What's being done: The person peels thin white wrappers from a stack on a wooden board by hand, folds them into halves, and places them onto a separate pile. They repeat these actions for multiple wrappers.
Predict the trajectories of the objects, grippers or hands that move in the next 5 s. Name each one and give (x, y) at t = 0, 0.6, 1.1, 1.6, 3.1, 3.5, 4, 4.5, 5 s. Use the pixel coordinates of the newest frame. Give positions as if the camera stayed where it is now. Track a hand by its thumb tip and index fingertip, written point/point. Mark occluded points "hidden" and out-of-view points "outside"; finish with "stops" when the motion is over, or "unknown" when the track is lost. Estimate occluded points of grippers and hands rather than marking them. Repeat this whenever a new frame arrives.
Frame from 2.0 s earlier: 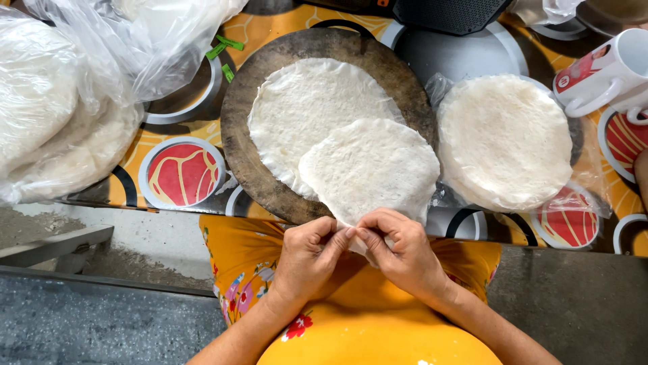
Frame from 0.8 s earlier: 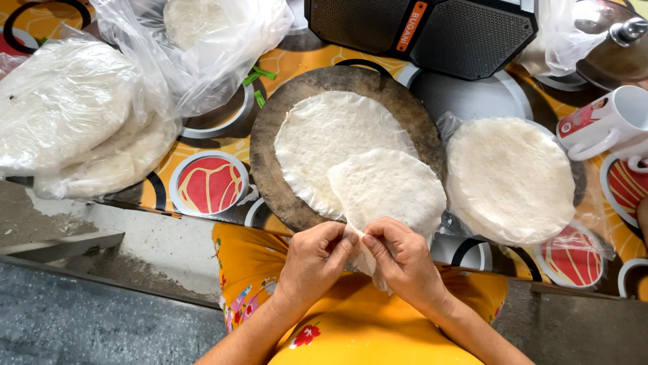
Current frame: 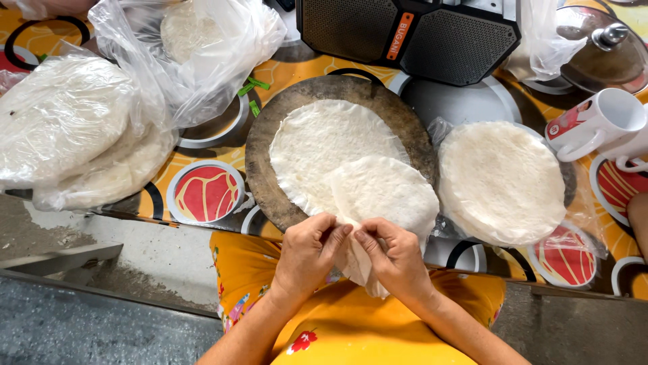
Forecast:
thin white round wrapper: (385, 203) (385, 222) (378, 220) (375, 225) (380, 219) (423, 245) (379, 215) stops
left hand: (347, 227)/(336, 230) (339, 233)/(339, 238) (342, 217)/(337, 221) (330, 221)/(329, 229) (365, 210)/(354, 200) (399, 228)/(388, 229) (349, 195)/(347, 201) (370, 199)/(361, 189) (353, 182)/(351, 188)
right hand: (361, 235)/(359, 233) (365, 218)/(362, 218) (368, 223)/(361, 225) (367, 212)/(363, 213) (375, 221)/(368, 223) (415, 243)/(409, 247) (375, 214)/(371, 207) (376, 206)/(368, 206) (396, 202)/(387, 199)

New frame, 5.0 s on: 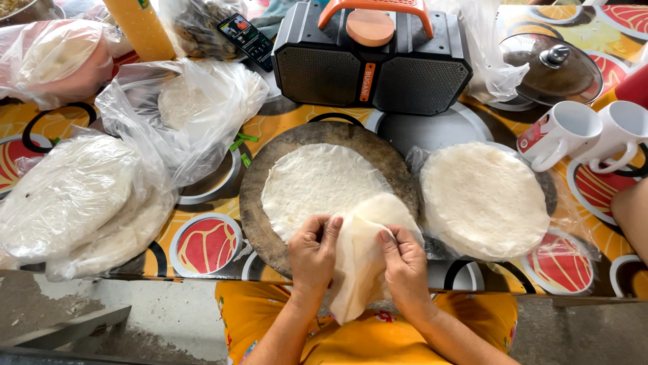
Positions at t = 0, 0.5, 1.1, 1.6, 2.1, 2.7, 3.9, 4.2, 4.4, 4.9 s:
thin white round wrapper: (371, 248) (369, 246) (374, 252) (309, 197) (321, 246) (341, 269) (348, 219) (346, 222) (341, 229) (330, 218)
left hand: (338, 219)/(337, 225) (361, 245)/(343, 235) (343, 244)/(335, 245) (311, 241)/(312, 230) (311, 270)/(287, 240) (348, 289)/(347, 284) (335, 211)/(331, 214) (336, 219)/(331, 184) (353, 207)/(353, 181) (300, 221)/(299, 208)
right hand: (380, 233)/(372, 231) (365, 233)/(359, 235) (396, 207)/(394, 200) (318, 223)/(318, 219) (320, 260)/(330, 250) (405, 275)/(416, 282) (385, 183)/(391, 163) (365, 201)/(373, 183) (358, 206)/(370, 182) (353, 208)/(369, 180)

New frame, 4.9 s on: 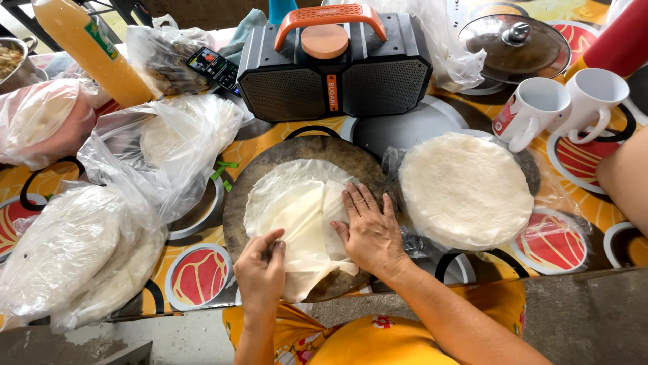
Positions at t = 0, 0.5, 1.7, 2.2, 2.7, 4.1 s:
thin white round wrapper: (312, 235) (314, 242) (322, 252) (325, 257) (320, 256) (347, 278)
thin white round wrapper: hidden hidden (295, 275) (286, 276) (271, 303) (227, 175)
left hand: (281, 243)/(279, 230) (311, 210)/(296, 184) (280, 258)/(278, 253) (247, 271)/(259, 275) (221, 360)/(228, 350) (276, 212)/(263, 213)
right hand: (334, 222)/(347, 191) (324, 210)/(331, 180) (311, 219)/(308, 194) (297, 226)/(291, 198) (295, 226)/(290, 197) (397, 251)/(386, 243)

